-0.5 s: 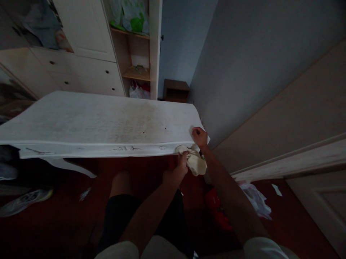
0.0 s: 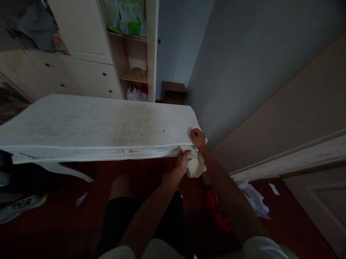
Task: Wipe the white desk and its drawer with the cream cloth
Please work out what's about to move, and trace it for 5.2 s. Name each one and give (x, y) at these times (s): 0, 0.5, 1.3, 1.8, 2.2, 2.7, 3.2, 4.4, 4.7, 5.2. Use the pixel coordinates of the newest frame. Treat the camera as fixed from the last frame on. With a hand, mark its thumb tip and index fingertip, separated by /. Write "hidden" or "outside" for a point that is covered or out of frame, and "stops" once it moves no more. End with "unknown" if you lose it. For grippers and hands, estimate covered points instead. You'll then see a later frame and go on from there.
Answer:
cream cloth: (195, 162) (135, 161) (158, 170) (128, 119) (163, 118) (164, 125) stops
left hand: (191, 150)/(189, 149) (122, 155)/(121, 152) (153, 159)/(154, 161) (129, 113)/(130, 115) (163, 115)/(163, 113) (151, 119)/(149, 116) (130, 123)/(133, 124) (127, 152)/(130, 155) (154, 153)/(156, 156) (161, 149)/(164, 152)

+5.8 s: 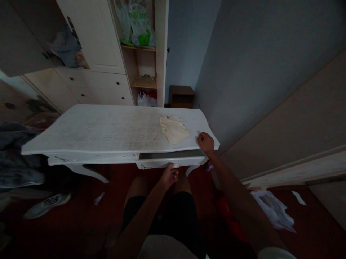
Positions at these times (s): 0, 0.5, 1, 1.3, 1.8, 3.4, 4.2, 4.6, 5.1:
cream cloth: (174, 129) (174, 129) (174, 129) (174, 129) (168, 131) hidden (149, 175) (158, 181) (156, 194)
white desk drawer: (172, 160) (174, 170) (175, 176) (175, 177) (174, 178) (171, 180) (176, 181) stops
left hand: (175, 163)/(178, 168) (176, 186)/(180, 191) (178, 199)/(182, 205) (180, 200)/(183, 208) (179, 201)/(183, 215) (178, 209)/(182, 214) (178, 212)/(182, 222) (179, 212)/(183, 214) (178, 211)/(181, 217)
right hand: (199, 138)/(199, 136) (199, 138)/(199, 136) (195, 131)/(195, 130) (167, 125)/(178, 112) (166, 127)/(170, 122) unknown

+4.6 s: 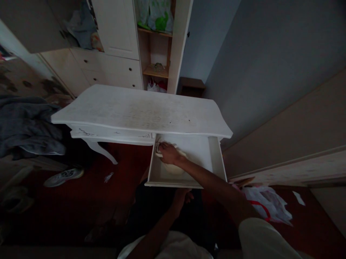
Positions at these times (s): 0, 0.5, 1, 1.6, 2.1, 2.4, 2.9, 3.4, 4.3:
cream cloth: (170, 160) (169, 171) (178, 173) (197, 170) (199, 150) (198, 146) (174, 143) (165, 151) (195, 143)
right hand: (161, 158)/(158, 149) (165, 177)/(158, 178) (178, 176)/(169, 177) (206, 175)/(192, 169) (204, 151)/(195, 146) (200, 144)/(197, 137) (177, 142)/(177, 136) (161, 149)/(158, 141) (206, 137)/(207, 132)

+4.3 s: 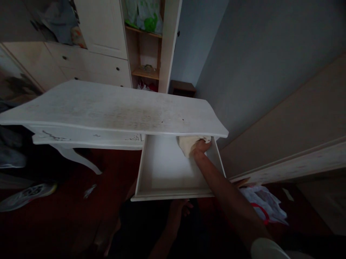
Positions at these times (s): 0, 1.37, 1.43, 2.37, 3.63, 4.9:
cream cloth: (190, 145) (152, 148) (145, 149) (199, 196) (198, 147) (169, 151)
right hand: (202, 137)/(203, 132) (147, 147)/(140, 133) (143, 147)/(134, 135) (209, 200)/(197, 192) (210, 151)/(200, 143) (169, 142)/(173, 134)

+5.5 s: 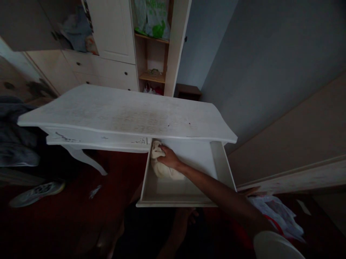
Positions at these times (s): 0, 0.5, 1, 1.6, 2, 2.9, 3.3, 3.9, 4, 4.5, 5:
cream cloth: (163, 164) (164, 189) (202, 187) (192, 159) (171, 159) (170, 190) (205, 124) (188, 119) (189, 119) (192, 119) (193, 120)
right hand: (157, 159)/(155, 150) (166, 197)/(162, 196) (207, 186)/(199, 183) (189, 149)/(192, 144) (164, 150)/(166, 143) (167, 194)/(161, 194) (201, 116)/(197, 105) (189, 127)/(188, 115) (191, 128)/(191, 112) (195, 127)/(197, 114) (195, 128)/(198, 115)

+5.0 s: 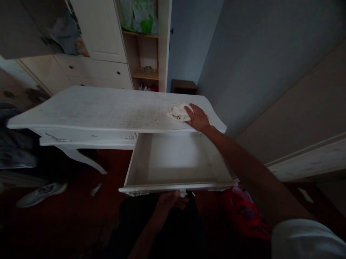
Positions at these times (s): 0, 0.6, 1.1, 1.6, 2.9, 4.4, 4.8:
cream cloth: (181, 113) (181, 113) (181, 113) (181, 113) (178, 124) (176, 151) (195, 145)
white desk drawer: (177, 163) (175, 152) (173, 140) (173, 140) (168, 138) stops
left hand: (178, 191)/(185, 198) (178, 163)/(183, 170) (174, 139)/(178, 146) (173, 134)/(178, 140) (121, 113)/(117, 116) stops
right hand: (184, 121)/(185, 108) (184, 121)/(186, 107) (186, 120)/(186, 108) (186, 120)/(186, 108) (181, 126)/(182, 122) (182, 152)/(175, 149) (205, 149)/(199, 139)

